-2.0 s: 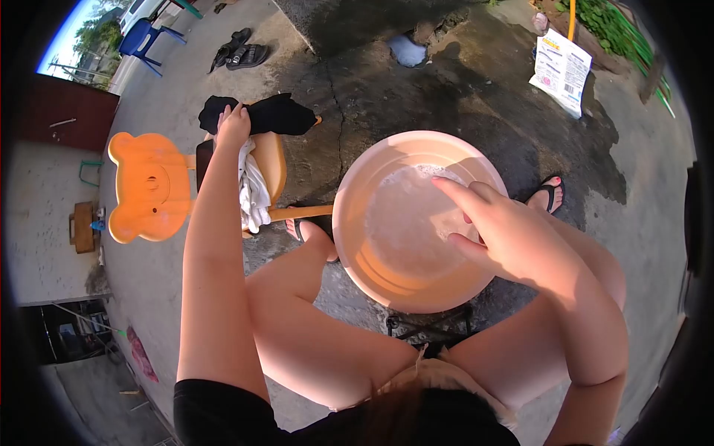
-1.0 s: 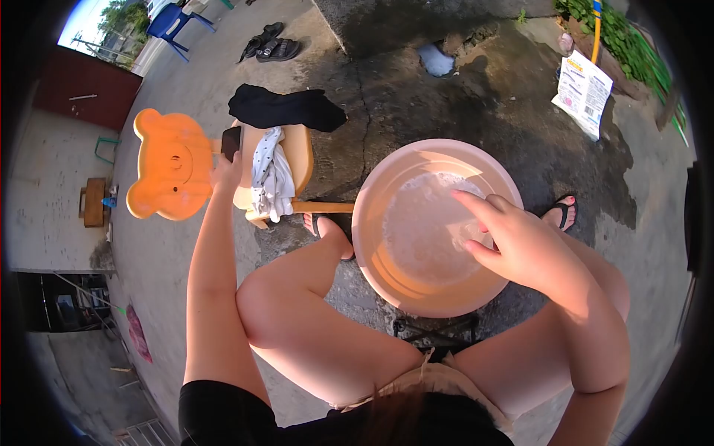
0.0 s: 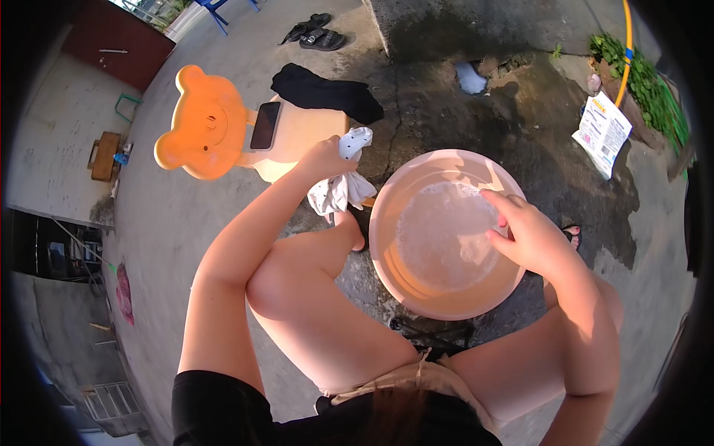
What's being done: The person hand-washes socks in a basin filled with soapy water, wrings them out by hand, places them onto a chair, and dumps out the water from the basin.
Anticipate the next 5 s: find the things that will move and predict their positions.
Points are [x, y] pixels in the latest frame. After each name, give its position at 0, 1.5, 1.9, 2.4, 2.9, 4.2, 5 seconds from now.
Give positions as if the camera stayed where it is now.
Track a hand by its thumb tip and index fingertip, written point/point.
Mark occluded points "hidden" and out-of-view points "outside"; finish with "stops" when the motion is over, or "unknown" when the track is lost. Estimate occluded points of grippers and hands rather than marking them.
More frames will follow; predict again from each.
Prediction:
white polka-dot sock: [348, 151] [442, 260] [433, 263] [422, 250] [433, 224] stops
white polka-dot sock: [348, 151] [441, 268] [439, 267] [438, 248] [438, 241] stops
plain white socks: [339, 192] [460, 269] [457, 269] [454, 270] [461, 248] [449, 270] [467, 296]
left hand: [352, 167]/[338, 150] [431, 309]/[429, 303] [435, 313]/[427, 309] [439, 277]/[424, 271] [416, 243]/[407, 239] [433, 283]/[433, 281] [459, 281]/[462, 268]
right hand: [492, 237]/[486, 195] [468, 281]/[469, 269] [450, 291]/[455, 282] [449, 289]/[451, 284] [479, 233]/[483, 230] [449, 275]/[450, 273] [465, 300]/[472, 283]

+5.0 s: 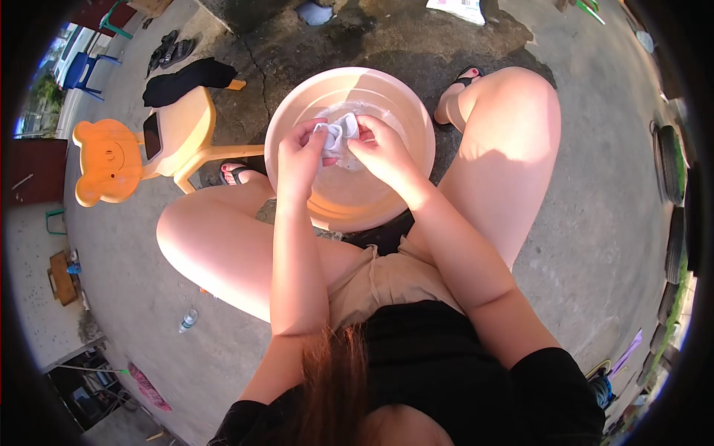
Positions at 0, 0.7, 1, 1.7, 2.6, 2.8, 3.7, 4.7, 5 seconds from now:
plain white socks: [337, 134] [344, 137] [335, 121] [354, 124] [339, 130] [297, 129] [355, 125] [356, 142] [362, 142]
left hand: [324, 128]/[326, 121] [344, 148]/[340, 115] [360, 139]/[352, 124] [370, 142]/[373, 136] [351, 134]/[352, 144] [301, 117]/[312, 124] [341, 147]/[331, 114] [376, 148]/[368, 140] [376, 147]/[371, 149]
right hand: [345, 143]/[344, 128] [340, 125]/[330, 119] [339, 114]/[328, 111] [339, 106]/[334, 109] [331, 113]/[334, 116] [324, 163]/[330, 127] [338, 119]/[341, 111] [347, 100]/[348, 118] [358, 98]/[357, 117]

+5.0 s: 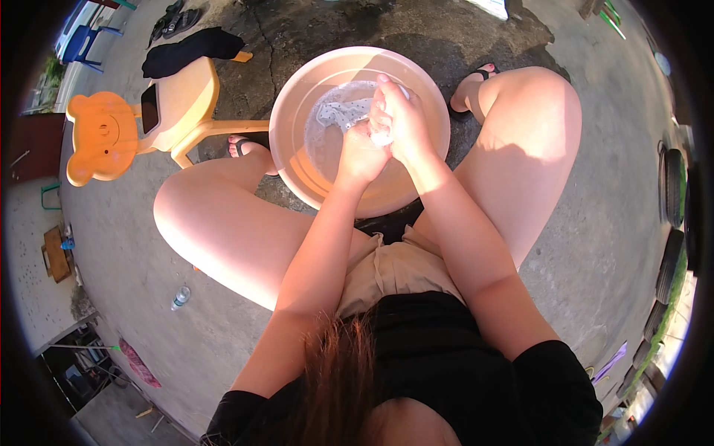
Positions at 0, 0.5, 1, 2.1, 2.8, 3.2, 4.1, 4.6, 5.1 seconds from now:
white polka-dot sock: [338, 111] [338, 111] [338, 111] [338, 111] [338, 111] [335, 95] [350, 120] [359, 118] [362, 108]
white polka-dot sock: [346, 113] [346, 113] [346, 113] [346, 113] [346, 113] [335, 94] [352, 116] [359, 118] [362, 108]
plain white socks: [382, 128] [382, 115] [384, 133] hidden [394, 148] stops
left hand: [394, 135]/[388, 136] [401, 142]/[399, 130] [395, 139]/[393, 137] [376, 168]/[375, 162] [385, 185]/[383, 189] [370, 150]/[371, 154] [328, 104]/[359, 96] [337, 113]/[361, 106] [339, 99]/[360, 102]
right hand: [383, 81]/[380, 102] [391, 67]/[377, 86] [392, 73]/[395, 104] [377, 165]/[379, 157] [354, 144]/[354, 136] [338, 94]/[336, 92] [333, 105]/[334, 85] [347, 76]/[346, 97] [374, 53]/[372, 77]

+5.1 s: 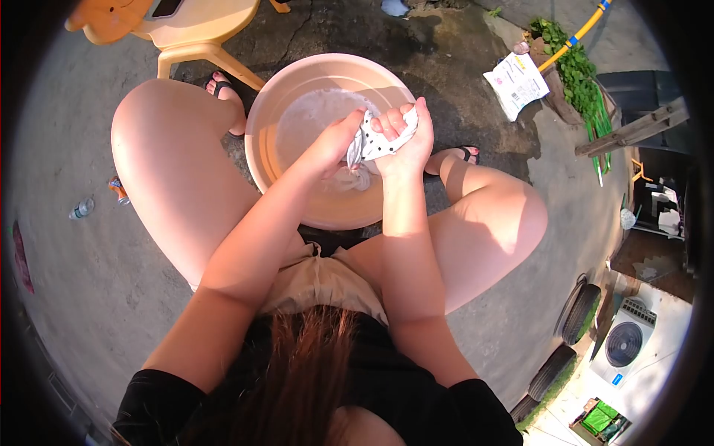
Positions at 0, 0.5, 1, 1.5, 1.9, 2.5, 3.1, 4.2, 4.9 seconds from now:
white polka-dot sock: [379, 135] [376, 128] [345, 140] [356, 140] [354, 138] [362, 138] [370, 136] [363, 150] [354, 148]
white polka-dot sock: [379, 135] [386, 130] [348, 142] [361, 142] [358, 140] [368, 137] [378, 133] [378, 148] [373, 142]
left hand: [363, 113]/[376, 126] [334, 111]/[350, 105] [350, 129]/[354, 120] [350, 127]/[362, 118] [359, 126]/[357, 115] [353, 133]/[345, 125] [373, 154]/[366, 138] [367, 131]/[364, 140] [361, 120]/[354, 139]
right hand: [426, 101]/[412, 119] [436, 117]/[430, 115] [361, 134]/[363, 130] [373, 139]/[377, 125] [369, 140]/[371, 128] [378, 137]/[386, 135] [373, 133]/[381, 138] [386, 128]/[382, 140] [370, 136]/[374, 139]

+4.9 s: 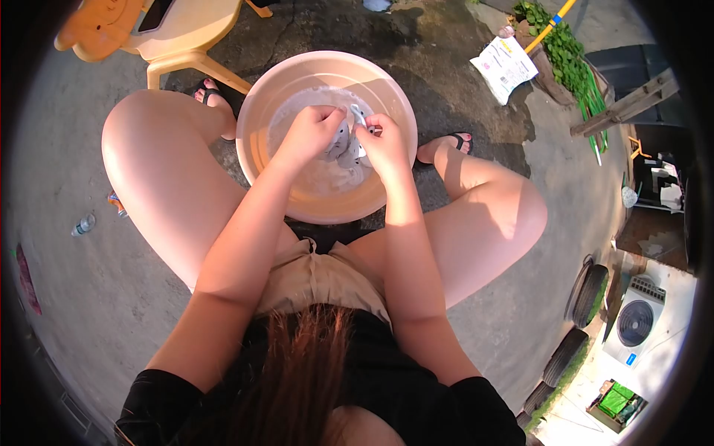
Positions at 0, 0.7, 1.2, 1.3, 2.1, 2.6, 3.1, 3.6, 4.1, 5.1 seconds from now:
white polka-dot sock: [357, 129] [351, 125] [352, 115] [349, 110] [344, 116] [349, 117] [348, 125] stops
left hand: [343, 109]/[339, 129] [350, 119]/[343, 135] [334, 109]/[331, 115] [333, 108]/[331, 114] [335, 113]/[328, 120] [338, 117]/[331, 124] stops
right hand: [356, 125]/[360, 129] [357, 124]/[355, 124] [374, 125]/[373, 115] [370, 125]/[369, 113] [378, 114]/[382, 97] unknown

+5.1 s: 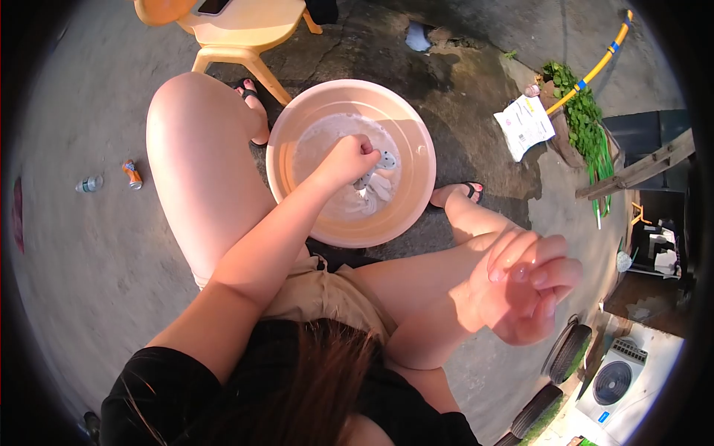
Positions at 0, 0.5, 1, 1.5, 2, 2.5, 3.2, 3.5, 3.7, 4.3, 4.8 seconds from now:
white polka-dot sock: [365, 176] [361, 168] [366, 84] [328, 158] [326, 182] [375, 93] [317, 169] [327, 178] [346, 154] [337, 168] [317, 167]
white polka-dot sock: [385, 161] [370, 168] [390, 121] [347, 166] [350, 195] [390, 118] [345, 180] [348, 194] [379, 172] [395, 176] hidden
left hand: [376, 154]/[369, 158] [367, 147]/[362, 152] [371, 90]/[365, 88] [313, 191]/[311, 189] [332, 167]/[329, 166] [371, 96]/[370, 91] [313, 212]/[311, 213] [337, 175]/[333, 175] [356, 142]/[350, 143] [335, 186]/[321, 185] [307, 181]/[306, 186]
right hand: [554, 305]/[536, 283] [362, 169]/[368, 160] [384, 125]/[381, 124] [334, 197]/[335, 197] [353, 189]/[349, 187] [379, 129]/[379, 124] [337, 216]/[336, 216] [357, 201]/[356, 201] [382, 175]/[380, 174] [398, 173]/[394, 176] [389, 179]/[385, 188]

